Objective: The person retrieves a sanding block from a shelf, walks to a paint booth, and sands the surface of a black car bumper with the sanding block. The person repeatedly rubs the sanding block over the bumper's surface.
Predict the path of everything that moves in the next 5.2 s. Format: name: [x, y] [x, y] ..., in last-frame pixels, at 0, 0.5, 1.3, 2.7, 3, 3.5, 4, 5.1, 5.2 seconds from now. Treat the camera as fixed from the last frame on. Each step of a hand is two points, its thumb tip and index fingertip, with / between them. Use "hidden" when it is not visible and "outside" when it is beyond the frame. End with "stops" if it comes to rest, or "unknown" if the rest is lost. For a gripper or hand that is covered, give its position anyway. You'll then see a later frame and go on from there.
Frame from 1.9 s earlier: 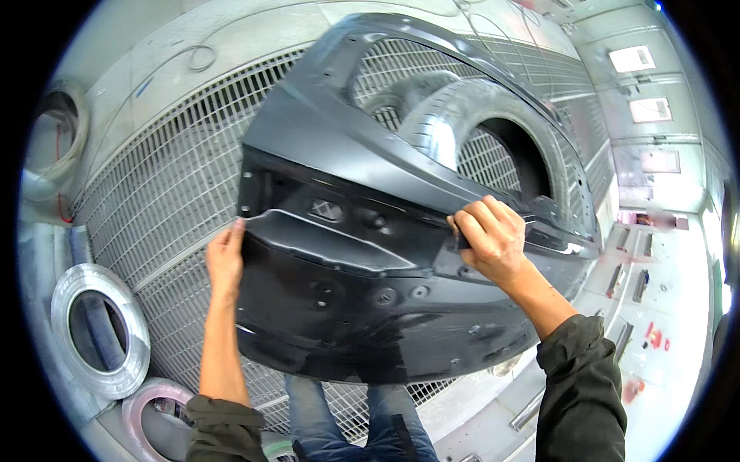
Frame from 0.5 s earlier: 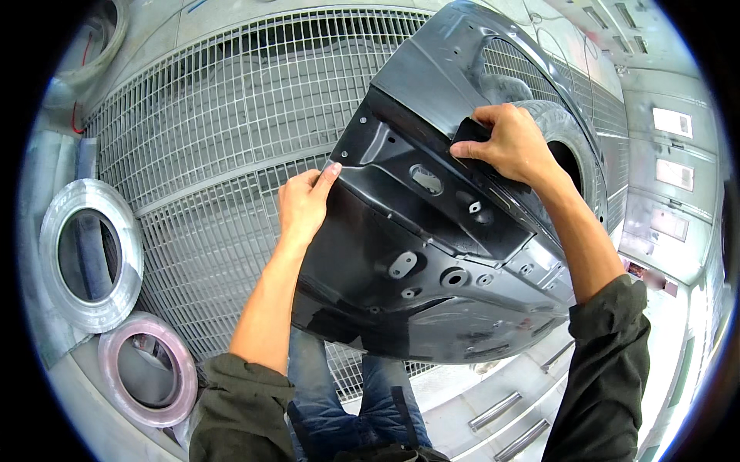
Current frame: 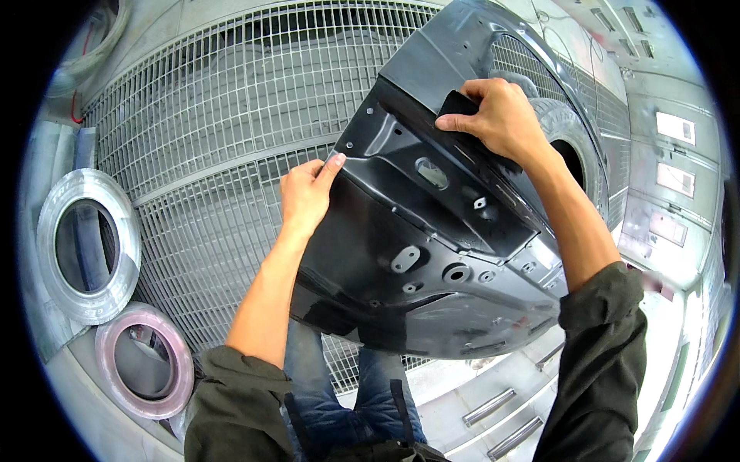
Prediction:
black sandpaper sheet: [458, 113] [532, 111] [515, 227] [429, 111] [425, 106] [454, 69] [385, 77] [467, 288] [504, 293]
left hand: [342, 155]/[322, 187] [362, 149]/[326, 129] [453, 173]/[435, 155] [339, 147]/[326, 165] [339, 147]/[326, 164] [341, 147]/[327, 168] [343, 150]/[326, 167] [424, 269]/[425, 256] [412, 245]/[410, 225]
right hand: [452, 132]/[472, 108] [508, 89]/[513, 88] [522, 196]/[507, 187] [438, 127]/[459, 99] [430, 124]/[451, 96] [440, 79]/[461, 71] [393, 87]/[413, 66] [464, 293]/[459, 270] [492, 288]/[494, 262]

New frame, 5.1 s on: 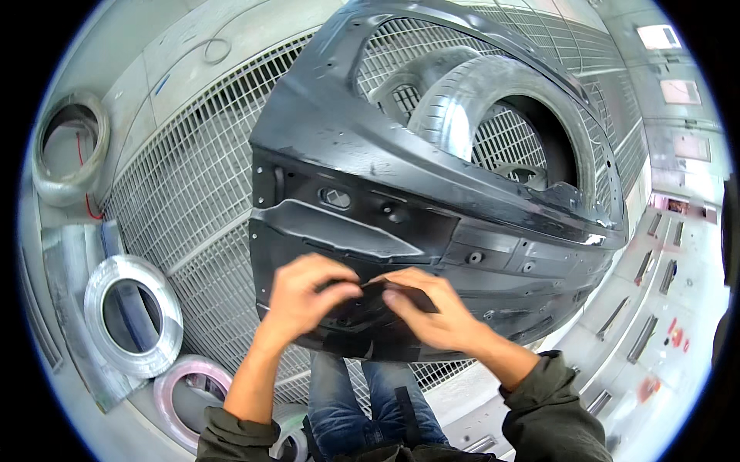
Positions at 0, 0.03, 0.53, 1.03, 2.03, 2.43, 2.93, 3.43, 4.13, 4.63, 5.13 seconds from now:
black sandpaper sheet: [393, 296] [431, 295] [359, 195] [416, 217] [425, 223] [508, 249] [493, 410] [494, 368] [498, 331] [456, 340] [447, 364]
round water bucket: hidden hidden [533, 343] [533, 343] [533, 343] [533, 343] [533, 343] [533, 343] [525, 335] [496, 339] [491, 353]
left hand: [345, 285]/[342, 273] [329, 266]/[321, 250] [268, 200]/[248, 205] [259, 197]/[241, 203] [280, 200]/[254, 208] [275, 197]/[248, 201] [410, 182]/[411, 140] [513, 107]/[509, 82] [538, 49]/[499, 3] [521, 57]/[498, 22] [503, 45]/[488, 18]
right hand: [387, 302]/[378, 280] [416, 291]/[406, 265] [392, 214]/[395, 169] [444, 235]/[449, 194] [445, 231]/[448, 188] [512, 252]/[515, 220] [503, 408]/[500, 405] [505, 359]/[500, 363] [507, 335]/[502, 334] [466, 342]/[461, 340] [460, 358]/[451, 355]

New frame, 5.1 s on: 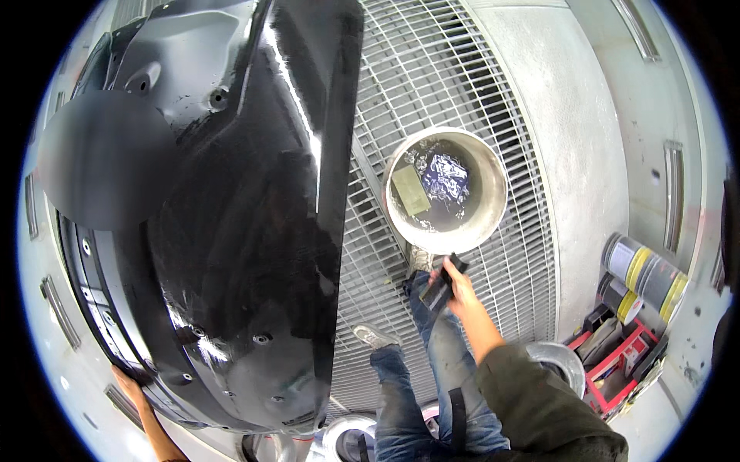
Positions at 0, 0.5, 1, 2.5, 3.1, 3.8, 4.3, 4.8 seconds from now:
black sandpaper sheet: [443, 284] [456, 195] [512, 180] [147, 367] [177, 403] [178, 408] [152, 390] [131, 364]
left hand: [114, 366]/[110, 360] [123, 372]/[120, 366] [126, 348]/[119, 344] [177, 402]/[165, 399] [237, 406]/[242, 403] stops
right hand: [446, 256]/[439, 262] [455, 198]/[462, 196] [504, 186]/[509, 181] [153, 367]/[128, 355] [181, 403]/[165, 397] [182, 411]/[171, 404] [162, 394]/[147, 382] [139, 371]/[120, 349]

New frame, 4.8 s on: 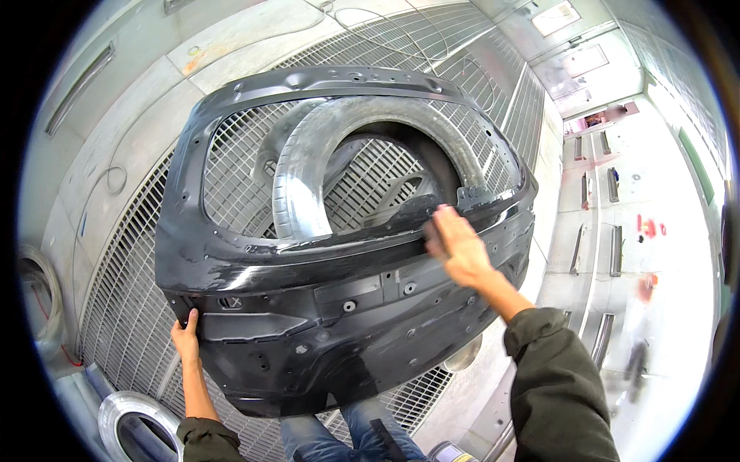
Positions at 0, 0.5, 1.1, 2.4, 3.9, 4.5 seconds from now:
black sandpaper sheet: [436, 237] [388, 237] [421, 234] [445, 208] [429, 219] [388, 240]
left hand: [193, 311]/[193, 311] [187, 310]/[187, 314] [182, 310]/[183, 314] [184, 315]/[186, 317] [188, 313]/[187, 313] [178, 316]/[179, 318]
right hand: [430, 247]/[433, 213] [391, 249]/[395, 210] [424, 252]/[420, 222] [434, 216]/[448, 207] [409, 221]/[426, 214] [398, 239]/[394, 224]

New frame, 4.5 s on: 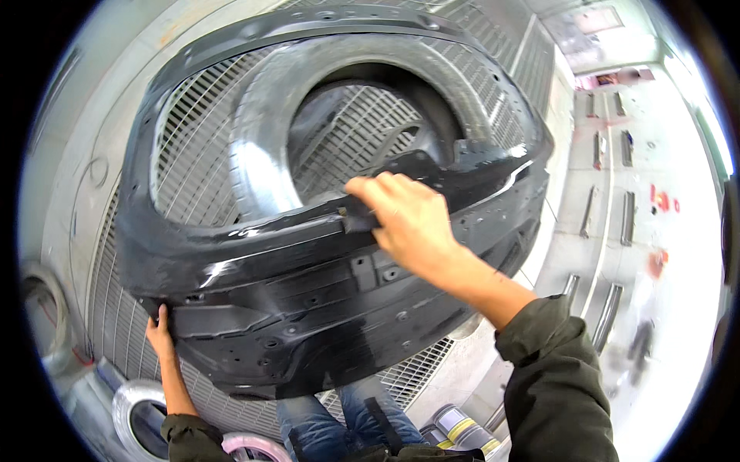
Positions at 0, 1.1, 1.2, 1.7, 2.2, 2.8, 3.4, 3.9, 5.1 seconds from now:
black sandpaper sheet: [362, 214] [470, 153] [497, 145] [521, 153] [453, 162] [455, 172] [504, 153] [495, 153] [518, 167]
right hand: [375, 211]/[369, 192] [473, 170]/[467, 150] [488, 160]/[484, 145] [523, 154]/[522, 146] [459, 173]/[456, 152] [464, 185]/[459, 163] [497, 166]/[499, 159] [499, 162]/[496, 151] [516, 154]/[509, 147]

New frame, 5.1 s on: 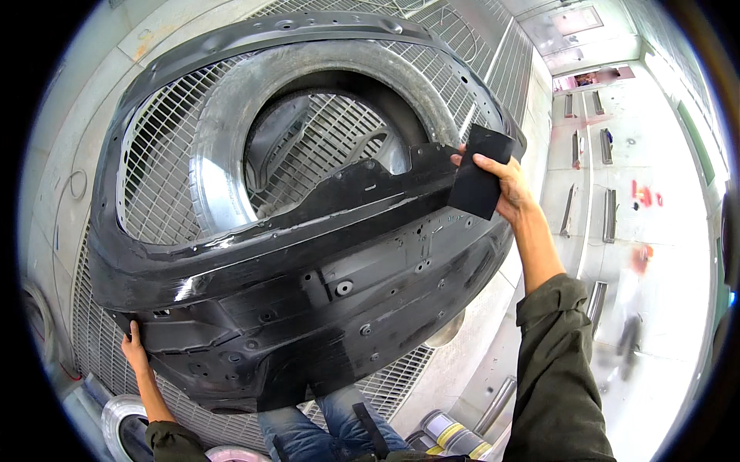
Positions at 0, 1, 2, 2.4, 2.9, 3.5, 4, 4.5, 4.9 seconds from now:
black sandpaper sheet: [481, 171] [433, 141] [421, 187] [408, 160] [346, 173] [355, 158] [375, 156] [448, 156] [231, 269]
right hand: [478, 157]/[471, 150] [421, 146]/[439, 143] [406, 191]/[419, 177] [391, 172]/[409, 162] [340, 183]/[354, 165] [348, 167]/[367, 154] [353, 164]/[373, 155] [434, 161]/[444, 151] [248, 289]/[229, 256]

